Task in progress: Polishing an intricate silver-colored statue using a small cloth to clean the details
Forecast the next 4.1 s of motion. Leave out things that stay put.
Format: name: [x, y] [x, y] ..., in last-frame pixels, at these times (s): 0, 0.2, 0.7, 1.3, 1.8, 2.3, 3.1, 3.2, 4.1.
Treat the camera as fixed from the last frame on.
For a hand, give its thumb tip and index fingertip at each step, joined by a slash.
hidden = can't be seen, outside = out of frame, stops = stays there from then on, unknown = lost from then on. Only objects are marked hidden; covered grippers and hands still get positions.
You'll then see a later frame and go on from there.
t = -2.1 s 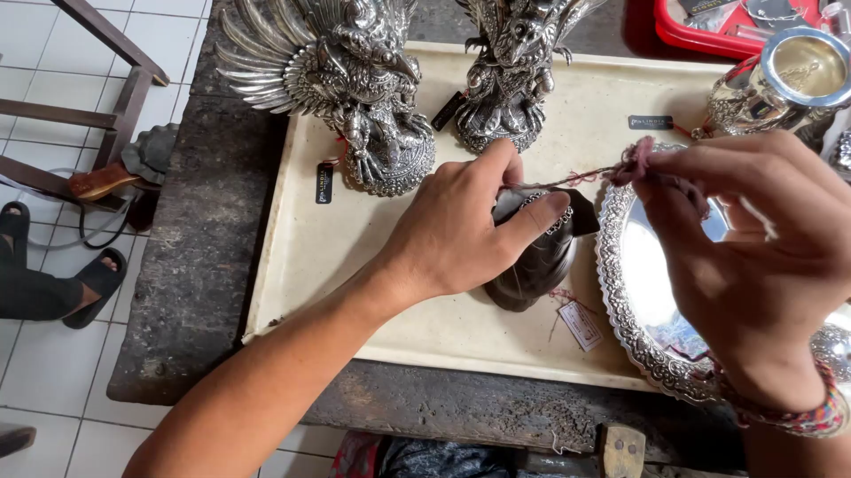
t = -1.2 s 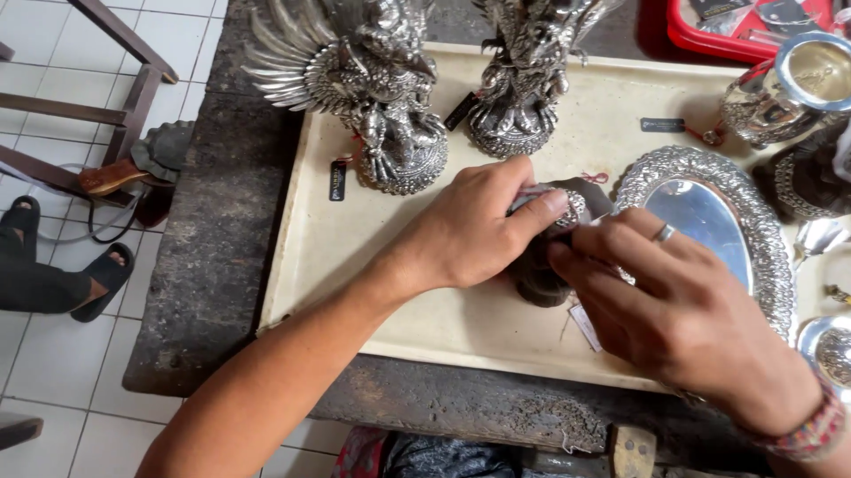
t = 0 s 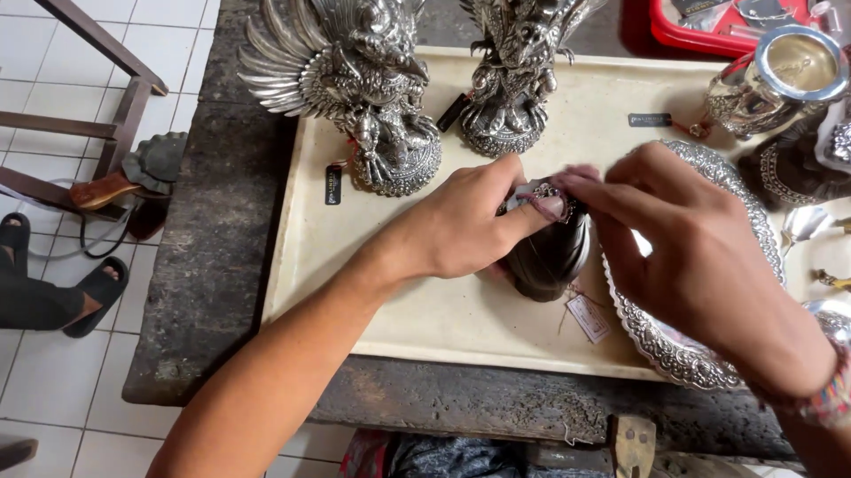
small maroon polishing cloth: [572, 182] [592, 242] [543, 238] [560, 212] [559, 220] [590, 188] [521, 284] [536, 297] [624, 235]
dark carved head with silver ornament: [548, 242] [550, 239] [546, 235] [548, 241] [546, 245] [546, 245] [550, 238] [548, 239] [565, 243]
left hand: [561, 203]/[513, 210] [556, 200]/[521, 209] [553, 172]/[520, 211] [557, 180]/[508, 209] [562, 194]/[507, 210] [558, 188]/[520, 208] [564, 194]/[521, 212] [564, 193]/[519, 212] [574, 297]/[583, 204]
right hand: [584, 206]/[559, 175] [608, 262]/[588, 240] [547, 289]/[527, 252] [564, 259]/[540, 228] [567, 264]/[540, 240] [595, 211]/[585, 206] [536, 326]/[523, 297] [561, 332]/[559, 318] [633, 261]/[627, 247]

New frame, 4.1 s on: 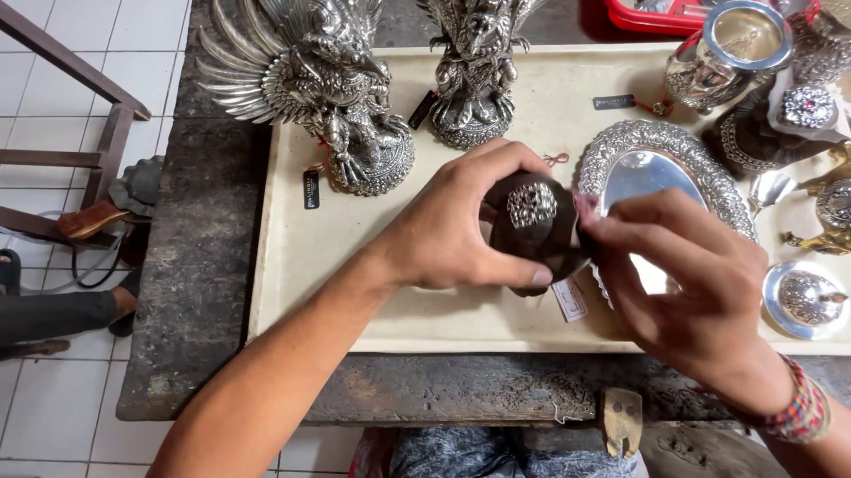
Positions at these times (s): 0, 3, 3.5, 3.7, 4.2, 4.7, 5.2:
small maroon polishing cloth: [586, 212] hidden hidden hidden hidden [522, 263] [536, 267]
dark carved head with silver ornament: [532, 226] [596, 96] stops
silver winged Garuda statue: [476, 64] [476, 64] [524, 168] [540, 202] [546, 211] stops
left hand: [545, 277]/[546, 187] [475, 156]/[473, 135] [460, 189]/[386, 106] [487, 202]/[433, 94] [515, 256]/[525, 134] [511, 280]/[517, 233] [514, 278]/[505, 228]

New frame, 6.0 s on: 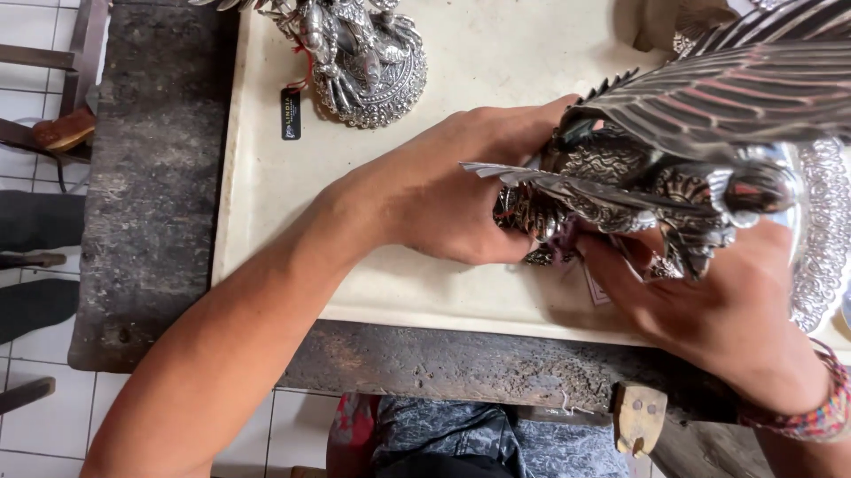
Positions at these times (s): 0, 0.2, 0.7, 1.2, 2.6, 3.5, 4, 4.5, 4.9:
small maroon polishing cloth: [564, 242] [563, 245] [558, 233] [559, 236] [576, 228] [562, 239] [574, 245] [580, 224] [571, 232]
silver winged Garuda statue: [632, 179] [624, 172] [619, 172] [618, 175] [638, 166] [634, 164] [639, 163] stops
left hand: [542, 236]/[606, 158] [549, 246]/[609, 148] [556, 237]/[612, 156] [557, 235]/[614, 176] [553, 234]/[624, 152] [548, 220]/[622, 148] [548, 226]/[620, 146] [554, 230]/[597, 170] [556, 233]/[597, 166]
right hand: [595, 237]/[628, 256] [589, 253]/[577, 235] [587, 246]/[643, 271] [591, 246]/[662, 287] [597, 240]/[589, 230] [581, 259]/[566, 234] [591, 267]/[582, 252] [594, 233]/[603, 225] [584, 237]/[589, 231]

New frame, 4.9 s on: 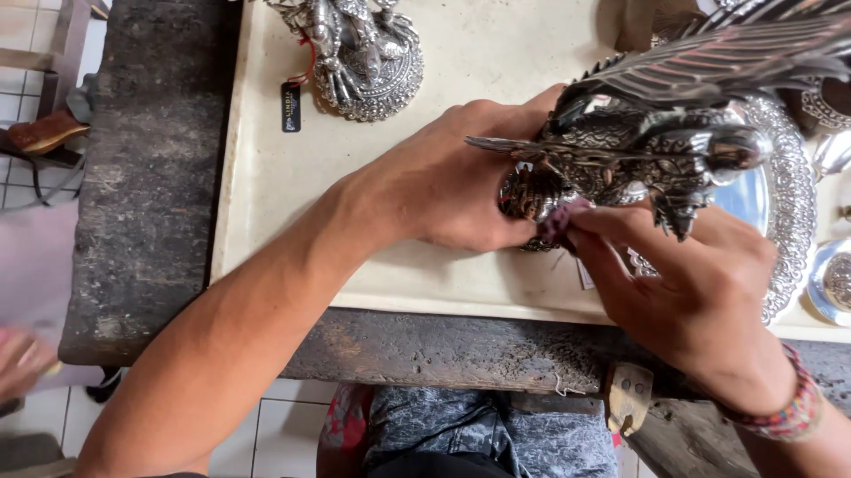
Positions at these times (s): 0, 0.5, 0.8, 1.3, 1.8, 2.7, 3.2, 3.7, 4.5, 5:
small maroon polishing cloth: [561, 223] [555, 226] [558, 223] [552, 233] [558, 236] [560, 217] [557, 223] [567, 230] [655, 237] [639, 249]
silver winged Garuda statue: [625, 150] [617, 159] [619, 155] [616, 158] [616, 161] [617, 156] [613, 158] [610, 161] [611, 159] [616, 154]
left hand: [548, 223]/[585, 157] [545, 225]/[596, 146] [543, 221]/[596, 144] [544, 217]/[590, 161] [541, 226]/[580, 158] [540, 227]/[581, 163] [536, 229]/[577, 159] [540, 231]/[581, 169] [530, 226]/[568, 163] [538, 230]/[579, 167]
right hand: [573, 228]/[577, 222] [570, 229]/[563, 219] [574, 221]/[575, 218] [573, 246]/[557, 237] [579, 249]/[566, 239] [582, 219]/[585, 225] [592, 236]/[575, 216] [596, 235]/[585, 237] [641, 260]/[663, 246] [669, 251]/[663, 265]

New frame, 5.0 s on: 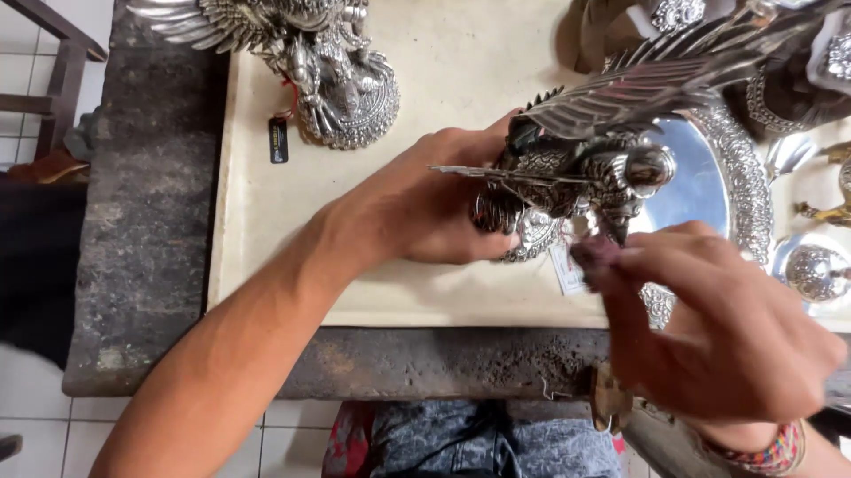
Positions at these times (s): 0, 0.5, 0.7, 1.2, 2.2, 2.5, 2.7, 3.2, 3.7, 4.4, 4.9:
small maroon polishing cloth: [597, 255] [639, 248] [659, 224] [697, 197] [633, 219] [639, 154] [668, 181] [628, 240] [618, 220] [621, 262] [669, 216]
left hand: [510, 244]/[543, 183] [505, 237]/[537, 190] [507, 240]/[539, 178] [504, 242]/[538, 173] [507, 242]/[542, 170] [506, 238]/[546, 161] [507, 241]/[537, 181] [512, 241]/[542, 182] [502, 245]/[548, 164] [504, 247]/[555, 169] [516, 249]/[551, 187]
right hand: [623, 256]/[619, 268] [655, 287]/[639, 253] [686, 236]/[705, 223] [708, 195]/[728, 198] [646, 216]/[640, 225] [663, 170]/[685, 150] [671, 204]/[690, 188] [636, 231]/[650, 237] [615, 217]/[610, 216] [642, 254]/[608, 253] [688, 217]/[698, 212]

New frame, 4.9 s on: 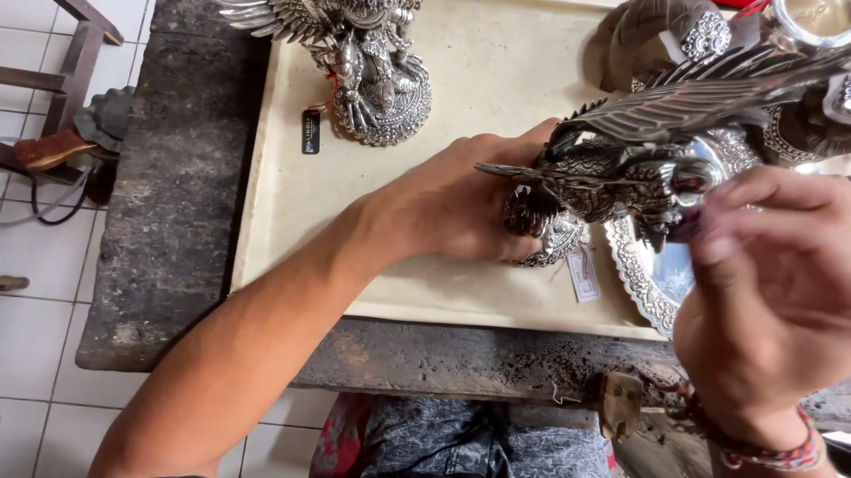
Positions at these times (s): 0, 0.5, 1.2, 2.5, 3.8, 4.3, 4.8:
small maroon polishing cloth: [694, 223] [707, 210] [686, 223] [665, 222] [736, 225] [720, 216] [704, 209]
left hand: [539, 247]/[579, 189] [535, 244]/[571, 182] [533, 245]/[582, 154] [529, 246]/[569, 171] [559, 276]/[621, 108] [585, 239]/[646, 72] [577, 241]/[638, 80]
right hand: [713, 225]/[722, 221] [711, 212]/[735, 204] [696, 201]/[695, 212] [704, 210]/[694, 216] [759, 236]/[785, 199] unknown

